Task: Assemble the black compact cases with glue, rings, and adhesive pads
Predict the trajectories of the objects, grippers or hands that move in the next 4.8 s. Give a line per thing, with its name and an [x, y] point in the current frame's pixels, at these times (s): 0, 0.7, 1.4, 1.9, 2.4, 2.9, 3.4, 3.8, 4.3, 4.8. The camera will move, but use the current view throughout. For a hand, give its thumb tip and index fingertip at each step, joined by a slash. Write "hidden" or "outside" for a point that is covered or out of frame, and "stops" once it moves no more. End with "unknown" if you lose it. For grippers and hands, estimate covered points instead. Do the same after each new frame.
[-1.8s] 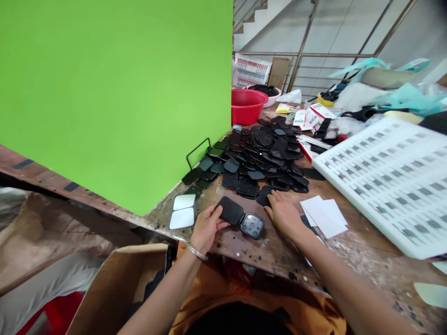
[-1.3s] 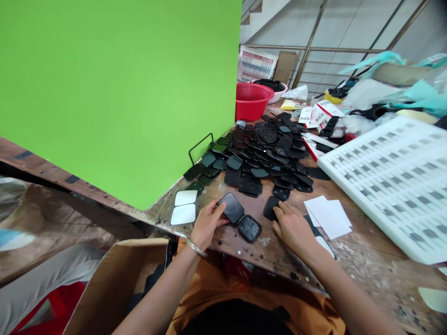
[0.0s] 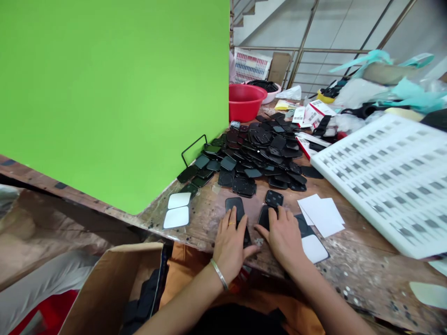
black hinged compact case: [238, 221] [219, 220] [229, 219] [233, 220] [234, 218] [232, 218] [219, 218] stops
black hinged compact case: [271, 208] [265, 212] [268, 218] [253, 236] [244, 222] [241, 217] [238, 225] stops
black compact case with perforated half: [244, 187] [244, 187] [244, 187] [244, 187] [244, 187] [244, 187] [242, 187] [251, 192] [271, 239] [289, 268]
left hand: [257, 246]/[249, 216] [217, 217]/[215, 212] [216, 218]/[223, 211] [231, 229]/[230, 218] [242, 220]/[243, 204] [240, 222]/[244, 206] [252, 233]/[253, 214] [241, 231]/[244, 213] [274, 247]/[275, 224] [297, 307]/[298, 251]
right hand: [260, 223]/[271, 211] [269, 232]/[270, 213] [292, 214]/[283, 209] [260, 210]/[250, 208] [249, 227]/[253, 208] [243, 226]/[249, 208] [251, 194]/[250, 183] [257, 199]/[258, 190] [272, 253]/[271, 229] [289, 245]/[282, 242]

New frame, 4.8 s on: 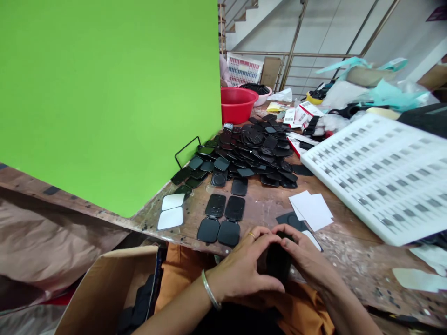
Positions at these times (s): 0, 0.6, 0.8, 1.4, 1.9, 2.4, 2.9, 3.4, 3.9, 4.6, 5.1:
black compact case with perforated half: [278, 260] [264, 245] [263, 243] [257, 226] [253, 222] stops
black hinged compact case: hidden hidden hidden hidden hidden hidden hidden hidden [277, 194] [266, 215] [262, 216]
black hinged compact case: hidden hidden hidden hidden hidden hidden hidden hidden [276, 178] [282, 189] [282, 189]
white paper sheets: [312, 210] [312, 210] [312, 210] [312, 210] [312, 210] [312, 210] [321, 206] [339, 217] stops
open black compact with white pad: [300, 230] [300, 230] [300, 230] [300, 230] [300, 230] [300, 230] [310, 234] [340, 235] stops
left hand: [286, 296]/[286, 244] [269, 253]/[250, 248] [263, 245]/[252, 249] [248, 235]/[246, 229] [255, 247]/[254, 225] [251, 238]/[253, 224] [251, 234]/[258, 217] [249, 237]/[256, 219] [253, 236]/[256, 217] [257, 204]/[256, 204] [254, 206]/[252, 208]
right hand: [277, 239]/[273, 236] [279, 225]/[278, 233] [274, 230]/[280, 228] [260, 209]/[262, 205] [268, 232]/[253, 220] [274, 234]/[262, 215] [306, 228]/[302, 212] [292, 190]/[286, 185] [298, 204]/[287, 193] [303, 229]/[297, 216] [290, 227]/[281, 220]

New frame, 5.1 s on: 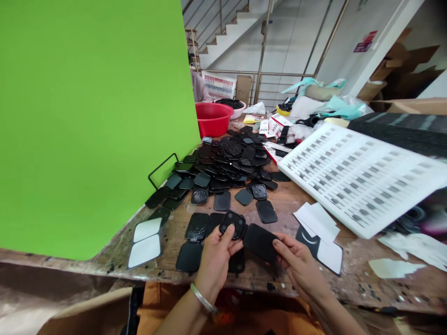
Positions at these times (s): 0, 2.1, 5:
black hinged compact case: [263, 201] [260, 200] [246, 223]
left hand: [237, 225]/[236, 225] [102, 248]/[85, 251] unknown
right hand: [275, 241]/[266, 234] [263, 213]/[270, 210] [283, 239]/[273, 228]

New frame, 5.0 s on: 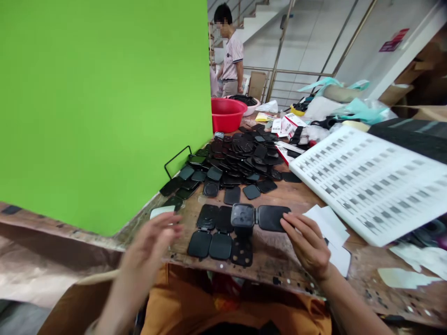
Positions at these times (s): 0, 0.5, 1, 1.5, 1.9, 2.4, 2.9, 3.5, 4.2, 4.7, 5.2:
black hinged compact case: [258, 217] [257, 239] [260, 245] [282, 240] [271, 242] [264, 241] [264, 222] stops
black hinged compact case: [259, 189] [259, 189] [259, 189] [259, 189] [259, 189] [259, 189] [257, 188] [296, 191] [291, 238] [286, 238] [288, 242]
right hand: [293, 235]/[286, 224] [294, 239]/[297, 220] [293, 239]/[286, 229] [295, 215]/[294, 221] [274, 215]/[275, 221] [263, 238]/[257, 225] [251, 197]/[255, 188] [315, 188]/[307, 189] [299, 271]/[284, 254] [286, 253]/[280, 234] [315, 251]/[312, 243]

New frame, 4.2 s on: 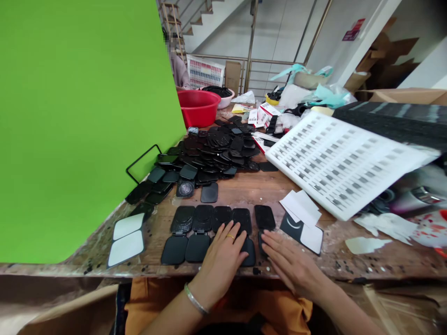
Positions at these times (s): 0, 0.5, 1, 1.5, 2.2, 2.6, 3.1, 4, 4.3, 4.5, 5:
small translucent glue bottle: [364, 246] [364, 246] [364, 246] [360, 241] [287, 207] [280, 203] [276, 200] [275, 199] [276, 199] [278, 200] [280, 200]
left hand: [243, 253]/[248, 233] [243, 251]/[249, 233] [245, 246]/[248, 229] [263, 247]/[267, 235] [270, 255]/[269, 234] stops
right hand: [276, 260]/[261, 247] [264, 244]/[257, 227] [289, 239]/[285, 231] [353, 247]/[364, 248] [292, 210]/[291, 205] [282, 198]/[283, 203] [276, 195]/[278, 201] [274, 195]/[278, 202] [276, 195]/[277, 200] [277, 197]/[278, 201] [278, 198]/[280, 202]

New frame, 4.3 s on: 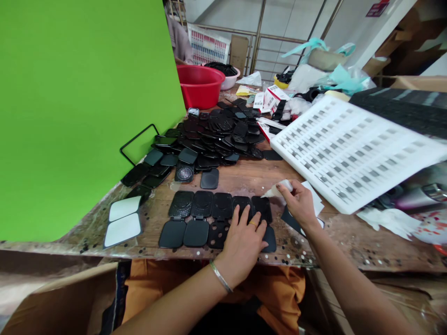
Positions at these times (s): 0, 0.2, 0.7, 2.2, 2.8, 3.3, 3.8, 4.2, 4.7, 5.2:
small translucent glue bottle: [279, 189] [281, 189] [283, 190] [269, 196] [283, 194] [283, 193] [259, 188] [259, 189] [244, 193] [262, 195]
left hand: [270, 243]/[268, 222] [269, 243]/[268, 222] [269, 244]/[268, 222] [267, 243]/[267, 220] [268, 244]/[267, 221] [260, 239]/[259, 221] [249, 243]/[247, 222] stops
right hand: [279, 185]/[280, 190] [281, 186]/[282, 190] [282, 187]/[283, 192] [266, 194]/[271, 199] [278, 192]/[288, 201] [285, 186]/[284, 191] [258, 182]/[260, 188] [256, 186]/[265, 193] [242, 191]/[247, 196] [258, 192]/[267, 199]

